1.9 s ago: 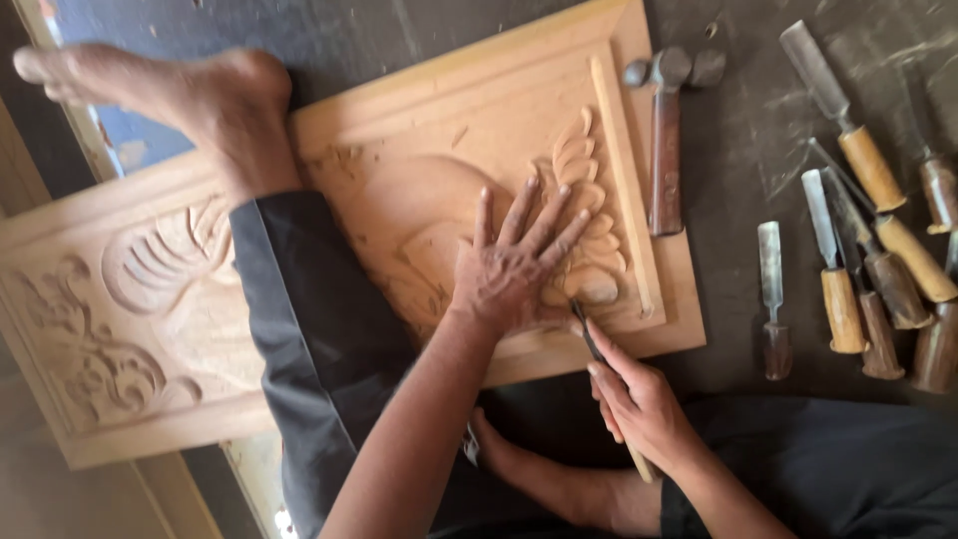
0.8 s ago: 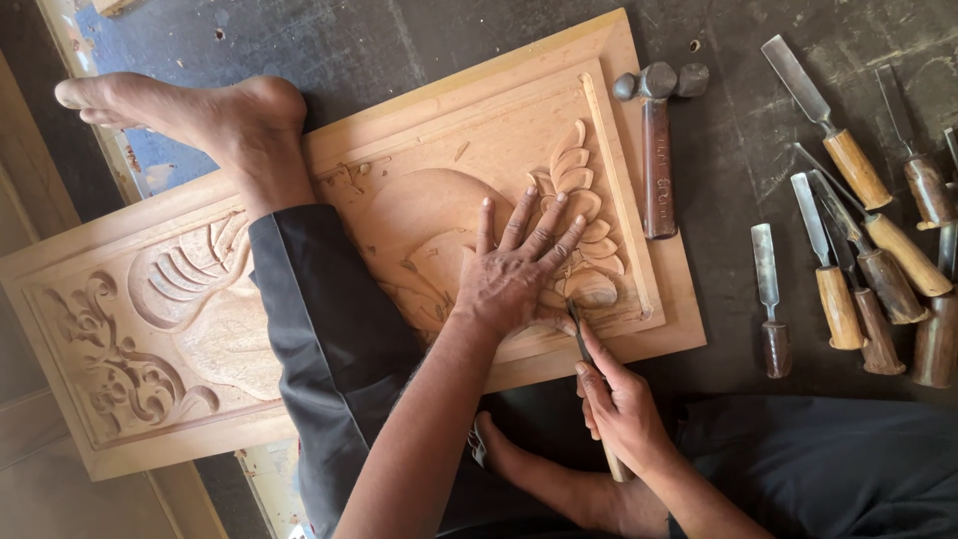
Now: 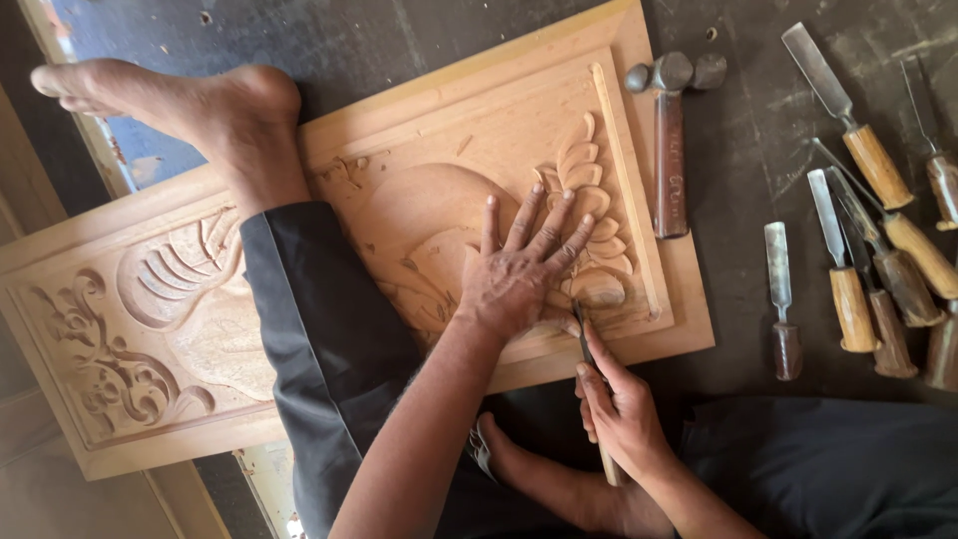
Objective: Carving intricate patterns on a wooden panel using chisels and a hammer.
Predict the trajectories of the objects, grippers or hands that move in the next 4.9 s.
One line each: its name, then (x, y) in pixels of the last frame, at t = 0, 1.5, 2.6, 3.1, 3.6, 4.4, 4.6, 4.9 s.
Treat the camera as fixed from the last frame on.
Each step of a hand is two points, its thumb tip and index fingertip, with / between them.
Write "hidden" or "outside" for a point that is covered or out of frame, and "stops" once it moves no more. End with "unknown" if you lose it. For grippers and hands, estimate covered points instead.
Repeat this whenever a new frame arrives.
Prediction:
flat chisel with pale wooden handle: (599, 395) (646, 394) (633, 388) (648, 396) (654, 392) (652, 394) (633, 380) (637, 371)
left hand: (573, 348)/(594, 220) (597, 343)/(551, 204) (587, 340)/(548, 205) (594, 338)/(543, 202) (601, 333)/(541, 198) (594, 330)/(543, 198) (583, 326)/(541, 199) (576, 313)/(539, 203)
right hand: (579, 380)/(584, 327) (623, 376)/(600, 321) (613, 363)/(590, 318) (624, 364)/(601, 321) (628, 360)/(605, 318) (622, 358)/(600, 315) (612, 349)/(588, 307) (613, 347)/(591, 302)

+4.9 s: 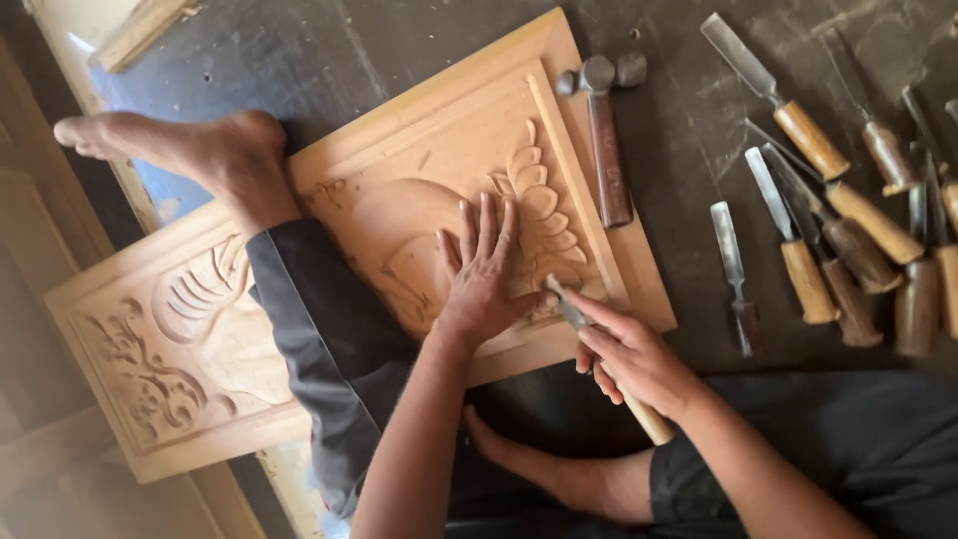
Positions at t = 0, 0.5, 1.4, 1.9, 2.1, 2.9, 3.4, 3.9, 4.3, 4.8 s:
flat chisel with pale wooden handle: (611, 364) (660, 341) (631, 409) (622, 400) (625, 406) (667, 353) (670, 334) (707, 310) (710, 302) (717, 309)
left hand: (553, 311)/(509, 209) (613, 401)/(612, 343) (538, 342)/(464, 293) (571, 350)/(465, 270) (571, 349)/(464, 270) (566, 367)/(538, 317) (575, 370)/(531, 315) (589, 377)/(545, 323) (592, 378)/(544, 321) (607, 389)/(551, 320)
right hand: (586, 342)/(566, 300) (642, 320)/(629, 295) (609, 381)/(589, 334) (598, 383)/(576, 330) (599, 386)/(576, 332) (646, 335)/(636, 317) (652, 319)/(645, 297) (686, 304)/(687, 275) (697, 297)/(708, 253) (709, 303)/(721, 270)

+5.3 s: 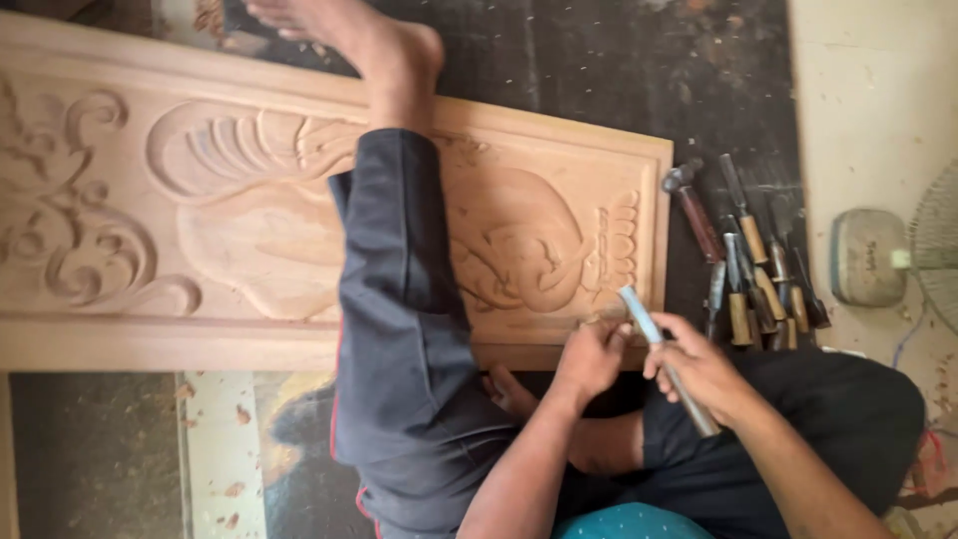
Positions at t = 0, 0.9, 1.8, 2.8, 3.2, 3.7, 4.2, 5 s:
flat chisel with pale wooden handle: (668, 361) (679, 360) (660, 367) (645, 374) (650, 377) (629, 374) (638, 374) (617, 376)
left hand: (626, 336)/(626, 339) (609, 317)/(628, 320) (610, 314)/(626, 312) (611, 313)/(623, 321) (608, 315)/(619, 323) (612, 313)/(622, 324) (605, 313)/(616, 319) (605, 314)/(611, 325)
right hand: (660, 351)/(651, 327) (660, 347)/(625, 306) (645, 352)/(626, 308) (630, 358)/(625, 310) (634, 349)/(627, 308) (623, 354)/(627, 310) (626, 352)/(621, 308) (617, 360)/(623, 312)

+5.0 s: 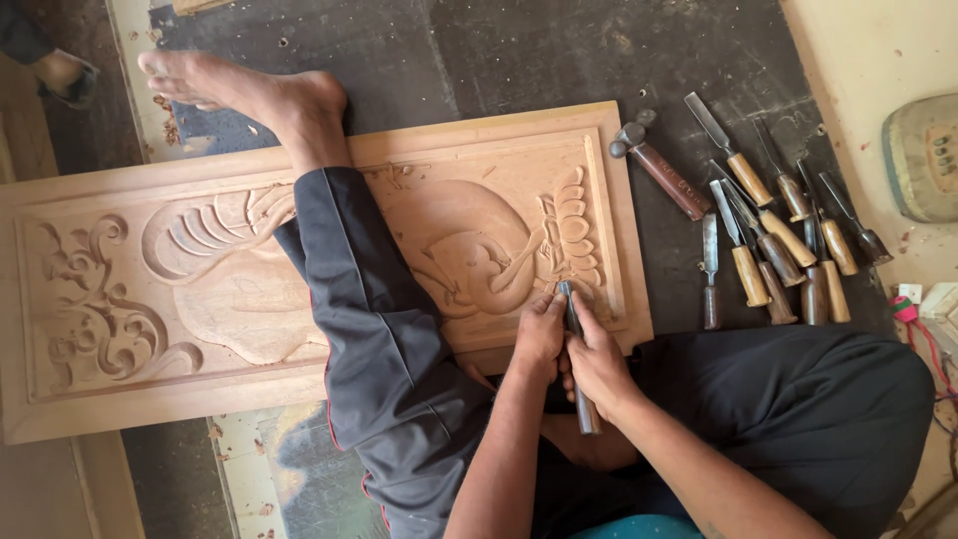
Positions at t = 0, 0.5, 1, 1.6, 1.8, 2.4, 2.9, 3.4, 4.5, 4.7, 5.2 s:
ball-peen hammer with reddish handle: (660, 171) (660, 171) (660, 171) (660, 171) (660, 171) (660, 171) (660, 171) (660, 171) (597, 435) (584, 473) (529, 508)
flat chisel with pale wooden handle: (578, 358) (656, 309) (669, 271) (675, 282) (670, 286) (660, 278) (590, 384) (512, 356) (533, 362) stops
left hand: (562, 297)/(574, 305) (554, 317)/(556, 312) (548, 346)/(548, 283) (530, 349)/(534, 319) (535, 333)/(534, 302) (533, 324)/(532, 281) (557, 342)/(571, 309) (537, 297)/(525, 297) (544, 303)/(532, 311) stops
right hand: (572, 342)/(576, 292) (640, 302)/(632, 291) (664, 263)/(673, 251) (667, 272)/(682, 259) (665, 277)/(682, 264) (652, 276)/(662, 261) (576, 380)/(564, 347) (652, 222)/(657, 193) (618, 452)/(612, 414) (607, 492)/(597, 456) (585, 506)/(569, 492)

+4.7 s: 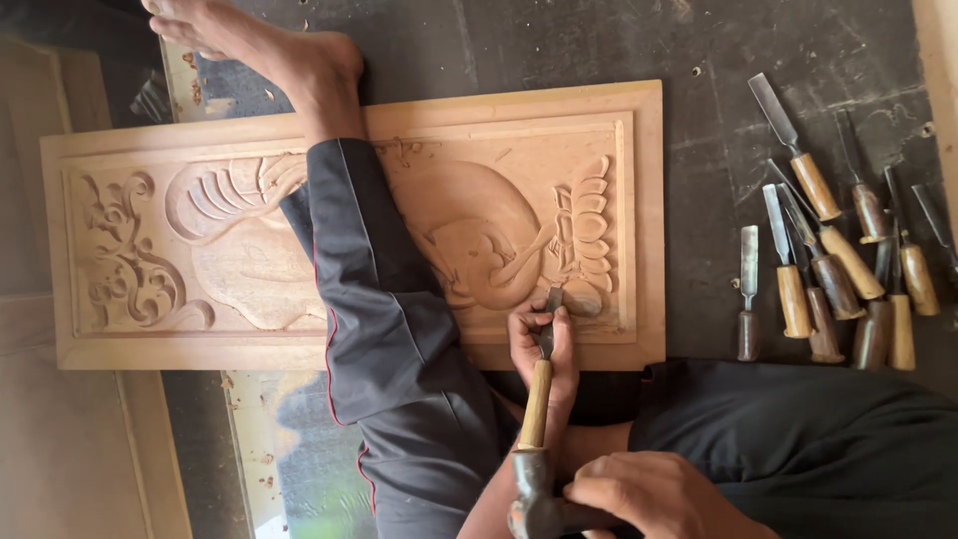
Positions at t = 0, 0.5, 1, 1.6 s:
ball-peen hammer with reddish handle: (557, 509) (505, 528) (528, 471) (512, 472)
right hand: (585, 533)/(581, 491) (568, 538)/(552, 520) (558, 499)/(498, 469) (539, 482)/(484, 469)

